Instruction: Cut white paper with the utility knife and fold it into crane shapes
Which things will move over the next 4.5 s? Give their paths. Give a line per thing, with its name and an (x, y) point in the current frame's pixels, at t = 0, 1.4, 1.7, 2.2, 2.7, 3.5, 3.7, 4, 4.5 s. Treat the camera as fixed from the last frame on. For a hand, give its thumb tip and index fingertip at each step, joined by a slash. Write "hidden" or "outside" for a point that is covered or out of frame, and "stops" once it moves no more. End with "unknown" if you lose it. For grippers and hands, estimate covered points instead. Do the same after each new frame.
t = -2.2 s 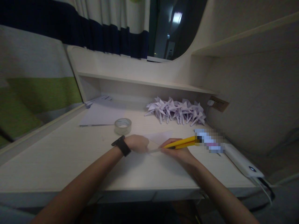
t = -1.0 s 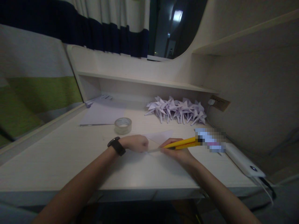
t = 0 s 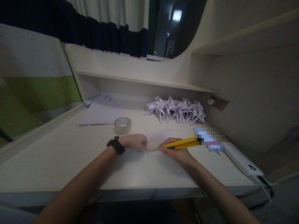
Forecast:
yellow utility knife: (180, 144) (188, 133) (190, 133) (192, 133) (186, 138) (187, 141) (187, 142) (186, 146) (186, 156)
left hand: (145, 150)/(142, 152) (153, 133)/(154, 131) (152, 134)/(154, 131) (152, 132)/(154, 133) (152, 143)/(151, 146) (151, 144)/(149, 148) (150, 143)/(149, 146) (151, 142)/(152, 144) (150, 142)/(152, 143)
right hand: (161, 149)/(161, 147) (178, 130)/(176, 131) (179, 130)/(178, 130) (178, 131)/(180, 128) (168, 143)/(170, 137) (168, 146)/(168, 141) (168, 148)/(168, 142) (167, 149)/(166, 144) (166, 153)/(162, 151)

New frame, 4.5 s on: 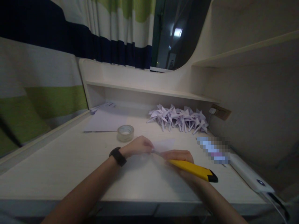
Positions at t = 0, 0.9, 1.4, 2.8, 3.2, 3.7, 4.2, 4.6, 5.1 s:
yellow utility knife: (189, 167) (189, 168) (187, 167) (192, 140) (201, 141) (217, 147) (220, 152) (211, 162) (205, 155)
white paper sheet: (162, 146) (162, 146) (162, 146) (159, 147) (160, 147) (160, 147) (161, 145) (161, 142) (159, 129)
left hand: (152, 151)/(154, 152) (152, 149)/(154, 152) (153, 148)/(154, 151) (151, 151)/(152, 151) (150, 154)/(148, 156) (150, 154)/(151, 153) (155, 146)/(153, 142) (154, 147)/(149, 144) (149, 135)/(148, 138)
right hand: (169, 164)/(165, 161) (167, 164)/(163, 160) (167, 162)/(165, 158) (181, 140)/(180, 139) (196, 136)/(191, 142) (205, 141)/(208, 143) (201, 150)/(204, 145) (205, 154)/(199, 152) (195, 151)/(193, 143)

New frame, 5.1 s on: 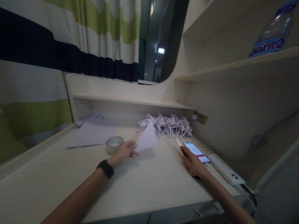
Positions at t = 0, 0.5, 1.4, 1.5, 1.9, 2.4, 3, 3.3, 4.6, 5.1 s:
yellow utility knife: (186, 157) (175, 154) (171, 153) stops
white paper sheet: (148, 138) (142, 128) (139, 126) (140, 126) (139, 127) (136, 128) (120, 133) (128, 130) (139, 130) (142, 132)
narrow white paper strip: (131, 163) (131, 163) (128, 161) (129, 161) (137, 157) (141, 151) (138, 155) stops
left hand: (138, 145)/(137, 148) (132, 138)/(132, 143) (133, 140)/(132, 140) (132, 140)/(132, 140) (132, 140)/(131, 141) (129, 140)/(129, 142) (117, 139)/(118, 140) (123, 135)/(124, 137) (132, 138)/(133, 140) (134, 140)/(134, 142)
right hand: (182, 156)/(180, 148) (175, 153)/(176, 150) (135, 162)/(134, 161) (139, 159)/(137, 159) (148, 157)/(148, 157) (153, 148)/(153, 150) (149, 152)/(150, 154) (147, 152)/(148, 153) (140, 156)/(140, 156) (147, 144)/(147, 142)

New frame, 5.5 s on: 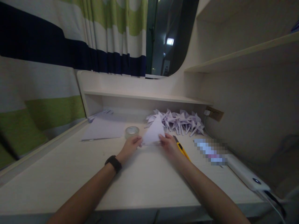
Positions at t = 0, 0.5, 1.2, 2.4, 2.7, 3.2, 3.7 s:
white paper sheet: (154, 133) (148, 136) (149, 137) (146, 134) (146, 138) (147, 139) (148, 139)
left hand: (143, 139)/(144, 142) (149, 149)/(142, 129) (150, 149)/(147, 134) (140, 135)/(141, 135) (143, 139)/(143, 134) (139, 135)/(139, 136) (136, 135)/(136, 138)
right hand: (159, 136)/(159, 135) (153, 140)/(153, 144) (153, 139)/(153, 145) (158, 137)/(159, 139) (157, 139)/(157, 138) (159, 137)/(160, 137) (161, 137)/(161, 137)

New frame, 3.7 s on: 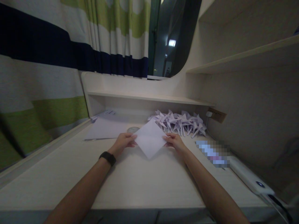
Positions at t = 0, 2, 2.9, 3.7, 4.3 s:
white paper sheet: (150, 139) (149, 143) (148, 145) (155, 143) (157, 142)
right hand: (163, 138)/(163, 138) (164, 138)/(165, 140) (150, 145)/(150, 138) (154, 141)/(159, 135) (154, 141)/(160, 133)

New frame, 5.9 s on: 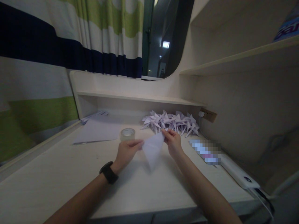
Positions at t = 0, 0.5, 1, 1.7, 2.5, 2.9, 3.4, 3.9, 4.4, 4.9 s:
white paper sheet: (153, 149) (154, 167) (153, 172) (154, 173) (150, 168) (146, 157) (141, 153) (142, 152) (142, 153) (143, 156)
left hand: (143, 143)/(144, 141) (150, 150)/(147, 160) (150, 154)/(147, 160) (151, 156)/(148, 159) (148, 149)/(146, 151) (143, 143)/(142, 141) (140, 139)/(140, 139) (141, 139)/(139, 138) stops
right hand: (163, 130)/(165, 135) (152, 140)/(155, 144) (150, 142)/(152, 144) (152, 141)/(151, 145) (148, 139)/(149, 140) (140, 134)/(143, 134) (141, 131)/(143, 130) (139, 131)/(141, 130) (140, 130)/(142, 130) (140, 128)/(143, 129)

